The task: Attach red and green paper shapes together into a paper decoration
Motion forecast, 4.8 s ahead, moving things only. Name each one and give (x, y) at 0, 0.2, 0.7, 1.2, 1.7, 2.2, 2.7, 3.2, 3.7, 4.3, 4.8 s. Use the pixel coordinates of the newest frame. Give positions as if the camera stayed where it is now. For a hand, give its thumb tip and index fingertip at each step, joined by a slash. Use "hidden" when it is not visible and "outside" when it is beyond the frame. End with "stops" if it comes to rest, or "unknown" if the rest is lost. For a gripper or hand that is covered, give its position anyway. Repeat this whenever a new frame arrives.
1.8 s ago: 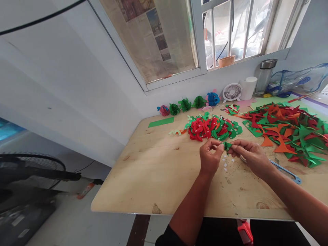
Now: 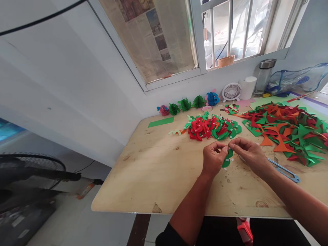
green paper cutout with white tape squares: (228, 157) (228, 156) (228, 151) (230, 146) (229, 146) (229, 145) (229, 146) (230, 147) (229, 144) (228, 142) (227, 147)
left hand: (228, 147)/(229, 150) (229, 149)/(231, 149) (233, 154)/(234, 153) (234, 150)/(232, 153) (230, 148)/(228, 150) (230, 148)/(228, 147) (227, 146)/(230, 147) (226, 148)/(230, 152) (226, 145)/(228, 146) (227, 146)/(228, 150) (225, 144)/(226, 144)
right hand: (228, 145)/(229, 147) (230, 143)/(230, 146) (230, 143)/(231, 146) (231, 140)/(236, 146) (232, 140)/(240, 150) (232, 140)/(240, 150) (235, 140)/(239, 147) (236, 140)/(238, 144) (230, 143)/(237, 151) (229, 144)/(235, 152) (228, 147)/(236, 153)

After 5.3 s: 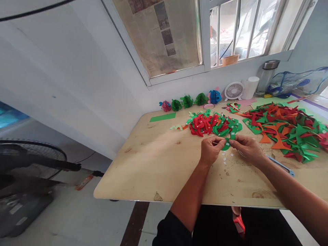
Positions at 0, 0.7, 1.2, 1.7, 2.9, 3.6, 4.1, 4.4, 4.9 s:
green paper cutout with white tape squares: (228, 143) (227, 146) (231, 139) (226, 144) (229, 140) (233, 140) (237, 141) (235, 142) (233, 145)
left hand: (227, 141)/(227, 143) (227, 141)/(227, 144) (226, 141)/(228, 142) (227, 143)/(228, 144) (232, 147)/(227, 145) (229, 144)/(231, 147) (230, 146)/(233, 149) (229, 143)/(238, 150) (231, 144)/(232, 148)

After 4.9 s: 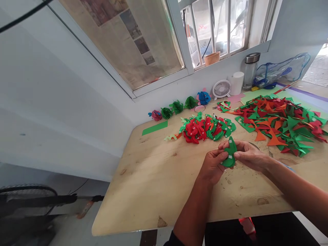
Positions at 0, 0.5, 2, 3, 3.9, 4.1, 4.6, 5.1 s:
left hand: (228, 154)/(229, 155) (227, 154)/(230, 156) (222, 149)/(221, 152) (224, 148)/(223, 153) (227, 152)/(228, 155) (228, 153)/(228, 156) (229, 155)/(231, 157) (220, 148)/(220, 151)
right hand: (234, 155)/(222, 147) (235, 159)/(222, 149) (226, 151)/(227, 153) (225, 150)/(228, 154) (229, 143)/(231, 149) (230, 142)/(230, 147) (232, 141)/(234, 146) (224, 148)/(226, 153)

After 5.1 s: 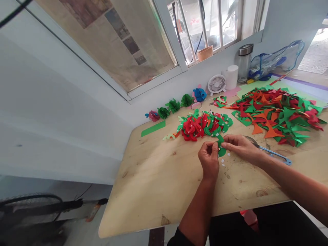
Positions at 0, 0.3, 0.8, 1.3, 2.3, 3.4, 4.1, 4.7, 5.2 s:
green paper cutout with white tape squares: (221, 146) (221, 147) (221, 142) (225, 140) (224, 138) (231, 138) (228, 136) (225, 135) (224, 137)
left hand: (217, 144)/(217, 147) (217, 142)/(217, 146) (217, 143)/(218, 144) (226, 150)/(225, 142) (223, 147)/(224, 147) (221, 147)/(223, 145) (226, 148)/(226, 145) (221, 145)/(224, 146) (221, 145)/(223, 148)
right hand: (221, 144)/(223, 148) (220, 147)/(224, 150) (221, 144)/(228, 149) (227, 141)/(227, 144) (226, 142)/(228, 146) (223, 143)/(220, 141) (222, 141)/(224, 144) (221, 142)/(227, 147) (222, 140)/(230, 147)

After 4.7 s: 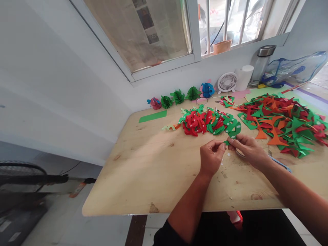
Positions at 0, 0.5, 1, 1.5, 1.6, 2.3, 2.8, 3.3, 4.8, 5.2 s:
green paper cutout with white tape squares: (231, 135) (229, 137) (230, 137) (232, 138) (231, 137) (232, 139) (234, 140) (236, 145) (223, 145) (224, 145)
left hand: (225, 145)/(227, 146) (226, 144)/(226, 148) (226, 144)/(225, 147) (229, 145)/(227, 148) (229, 145)/(227, 148) (227, 144)/(228, 145) (230, 147)/(230, 152) (232, 150)/(230, 156) (222, 142)/(223, 145) (225, 144)/(225, 147)
right hand: (227, 141)/(230, 148) (228, 139)/(234, 148) (229, 139)/(234, 147) (233, 138)/(234, 146) (232, 138)/(234, 145) (232, 136)/(235, 145) (233, 136)/(238, 146) (237, 133)/(234, 139) (226, 144)/(224, 149) (225, 145)/(226, 150)

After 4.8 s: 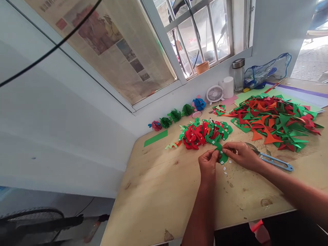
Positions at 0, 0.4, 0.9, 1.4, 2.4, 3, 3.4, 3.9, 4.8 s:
green paper cutout with white tape squares: (221, 152) (221, 153) (221, 152) (220, 153) (217, 155) (217, 155) (221, 147) (221, 148) (230, 148)
left hand: (218, 151)/(221, 153) (221, 152)/(224, 154) (220, 152)/(223, 155) (219, 151)/(220, 154) (213, 150)/(212, 155) (213, 149)/(214, 156) (220, 152)/(221, 152) (219, 151)/(219, 151) (233, 158)/(231, 153)
right hand: (224, 151)/(223, 156) (223, 152)/(226, 157) (222, 153)/(225, 156) (222, 154)/(224, 157) (221, 159)/(223, 161) (221, 158)/(227, 161) (223, 150)/(229, 156) (234, 167)/(228, 159) (231, 146)/(233, 152)

